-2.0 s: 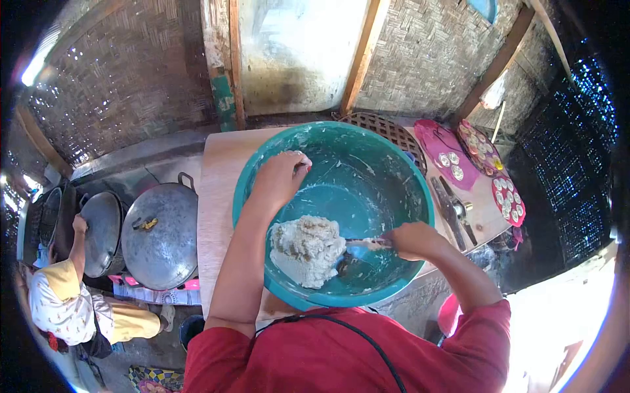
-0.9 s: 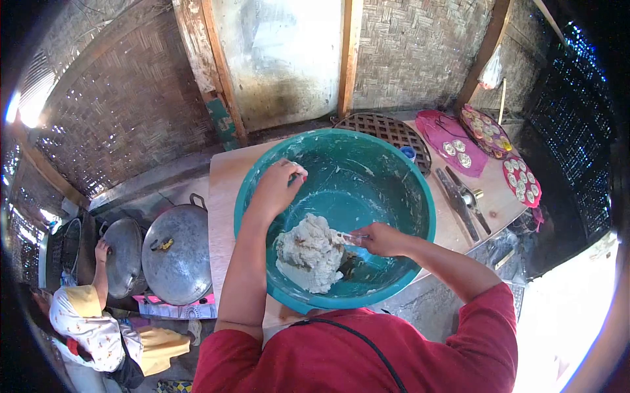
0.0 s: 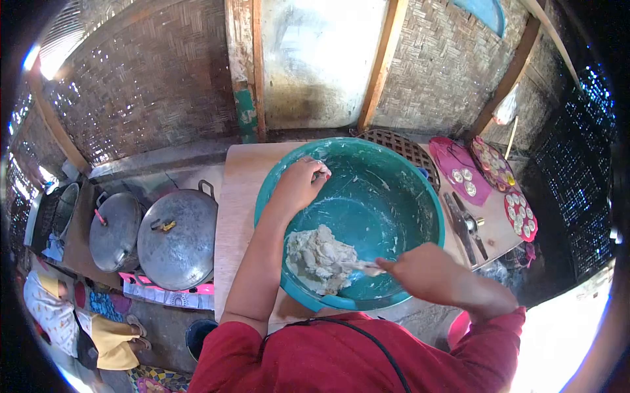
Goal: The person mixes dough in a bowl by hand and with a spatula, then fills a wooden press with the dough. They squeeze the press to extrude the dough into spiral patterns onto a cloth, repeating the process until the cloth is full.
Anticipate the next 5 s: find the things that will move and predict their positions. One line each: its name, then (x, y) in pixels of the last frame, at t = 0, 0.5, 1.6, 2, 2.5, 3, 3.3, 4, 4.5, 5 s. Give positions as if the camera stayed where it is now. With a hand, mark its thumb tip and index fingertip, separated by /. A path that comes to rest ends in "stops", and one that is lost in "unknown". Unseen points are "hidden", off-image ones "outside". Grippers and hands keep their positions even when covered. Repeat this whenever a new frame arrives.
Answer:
wooden spatula: (362, 266) (370, 242) (366, 267) (358, 260) (348, 232) (344, 248) (365, 272) (341, 229) (361, 269) (349, 235)
right hand: (399, 271)/(382, 255) (413, 238)/(389, 234) (407, 260)/(377, 263) (386, 264)/(366, 259) (364, 225)/(358, 221) (375, 249)/(354, 245) (399, 265)/(378, 261) (353, 225)/(348, 222) (411, 261)/(383, 261) (371, 234)/(359, 231)

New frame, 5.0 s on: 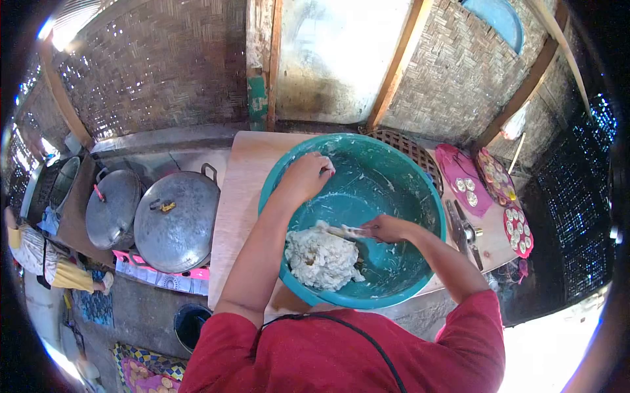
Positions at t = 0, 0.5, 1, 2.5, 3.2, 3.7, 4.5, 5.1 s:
green plastic basin: (351, 220) (352, 220) (354, 220) (353, 222) (355, 225) (357, 231) (360, 225) (321, 174)
wooden spatula: (350, 232) (343, 265) (392, 239) (361, 263) (360, 249) (356, 255) (321, 187) (321, 187)
lump of dough: (322, 257) (321, 258) (321, 258) (320, 258) (323, 251) (322, 250) (282, 192) (282, 192)
left hand: (329, 170)/(330, 168) (331, 172)/(332, 170) (330, 173)/(332, 172) (322, 171)/(321, 170) (319, 170)/(317, 170) (317, 219)/(322, 213) (292, 261)/(269, 237) (222, 154)/(234, 152)
right hand: (373, 233)/(361, 229) (383, 260)/(362, 258) (434, 217)/(427, 218) (377, 258)/(371, 256) (375, 248)/(371, 249) (376, 257)/(371, 253) (442, 256)/(442, 243) (364, 237)/(399, 223)

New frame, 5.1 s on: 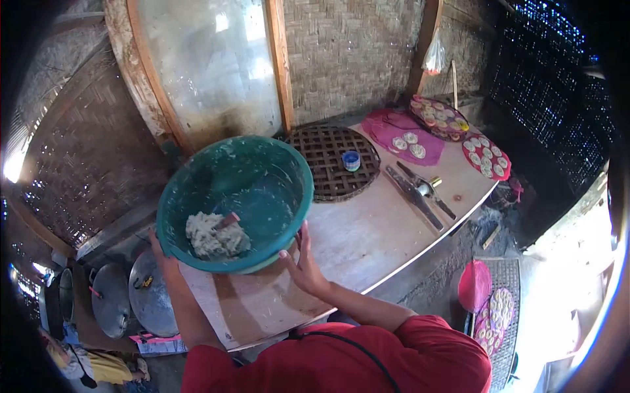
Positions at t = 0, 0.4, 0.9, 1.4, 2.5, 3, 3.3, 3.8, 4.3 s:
left hand: (155, 224)/(165, 217) (186, 296)/(183, 296) (237, 300)/(215, 286) (289, 291)/(269, 277) (352, 230)/(336, 214) (356, 197)/(352, 189) (373, 237)/(367, 236) (411, 310)/(399, 305) (385, 319)/(372, 318)
right hand: (285, 248)/(314, 220) (381, 245)/(381, 242) (368, 253)/(371, 249) (416, 254)/(416, 255) (418, 207)/(423, 187) (388, 202)/(386, 183) (403, 248)/(389, 228) (388, 254)/(378, 237) (432, 266)/(421, 255)

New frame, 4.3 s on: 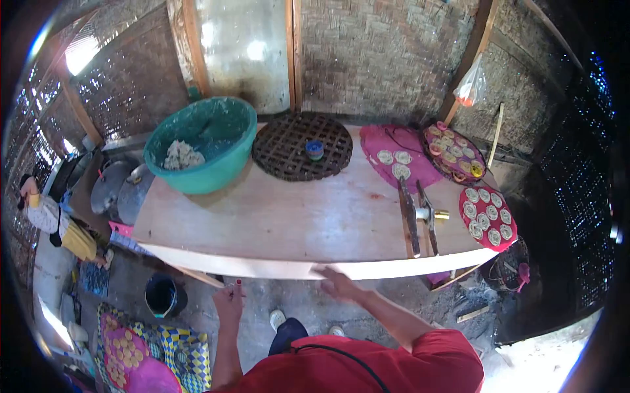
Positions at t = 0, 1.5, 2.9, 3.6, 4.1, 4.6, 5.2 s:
wooden dough press: (418, 215) (418, 215) (474, 181) (439, 211) (386, 212) (373, 161) (369, 154)
round magenta mesh cloth: (398, 158) (398, 158) (375, 210) (370, 209) stops
left hand: (243, 292)/(236, 284) (389, 180)/(389, 179) (326, 232)/(328, 229) (288, 187)/(288, 167) (389, 174)/(385, 146) (363, 108)/(360, 116) (352, 106)/(346, 114)
right hand: (317, 279)/(318, 263) (413, 233)/(431, 210) (471, 208)/(483, 193) (423, 242)/(446, 226) (359, 267)/(404, 240) (380, 155)/(371, 174) (379, 142)/(375, 162)

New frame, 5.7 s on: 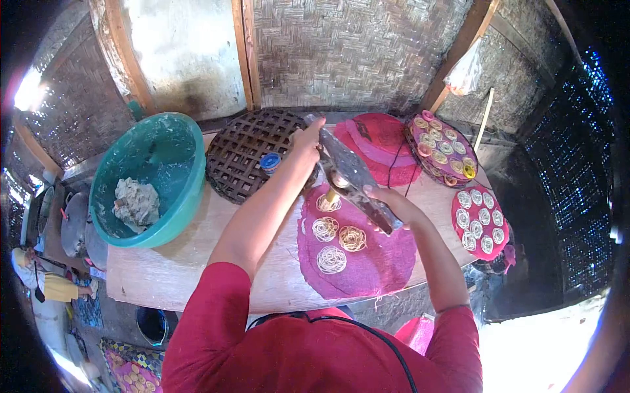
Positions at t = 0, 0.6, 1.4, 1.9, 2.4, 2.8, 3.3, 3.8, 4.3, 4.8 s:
wooden dough press: (351, 177) (358, 171) (372, 165) (377, 174) (378, 189) (381, 186) (383, 195) (395, 190) (400, 183) (402, 182)
left hand: (322, 115)/(312, 125) (323, 152)/(329, 170) (334, 207)/(322, 191) (357, 124)/(331, 111) (359, 137)/(344, 140) (364, 132)/(349, 137) (368, 138)/(351, 142) (370, 172)/(371, 183) (376, 178)/(376, 193) (358, 218)/(356, 196)
right hand: (368, 182)/(364, 198) (378, 189)/(374, 202) (387, 189)/(381, 199) (395, 212)/(391, 217) (399, 198)/(390, 218) (406, 200)/(401, 223) (405, 209)/(401, 232) (419, 211)/(409, 229) (420, 205)/(411, 225) (422, 207)/(412, 223)

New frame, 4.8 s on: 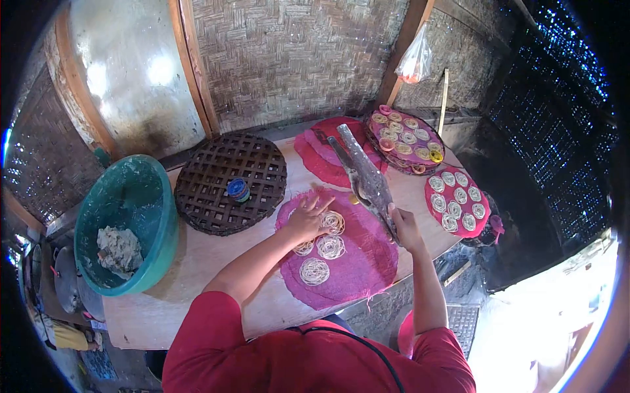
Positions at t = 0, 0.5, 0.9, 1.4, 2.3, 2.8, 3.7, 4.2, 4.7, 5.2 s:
wooden dough press: (366, 183) (353, 169) (350, 173) (354, 167) (370, 171) (375, 163) (386, 190) (388, 189) (389, 191) (400, 180)
left hand: (331, 226)/(326, 205) (327, 114)/(307, 119) (322, 135)/(309, 140) (323, 126)/(313, 130) (350, 167)/(359, 188) (352, 172)/(355, 193) (332, 133)/(351, 141) (331, 143)/(346, 147) (334, 143)/(346, 149) (387, 166)/(383, 159)
right hand: (391, 203)/(385, 220) (379, 174)/(370, 198) (370, 170)/(375, 197) (375, 166)/(382, 192) (395, 180)/(393, 201) (399, 175)/(395, 194) (414, 191)/(408, 218) (412, 188)/(412, 218) (413, 192)/(417, 220) (426, 190)/(426, 214)

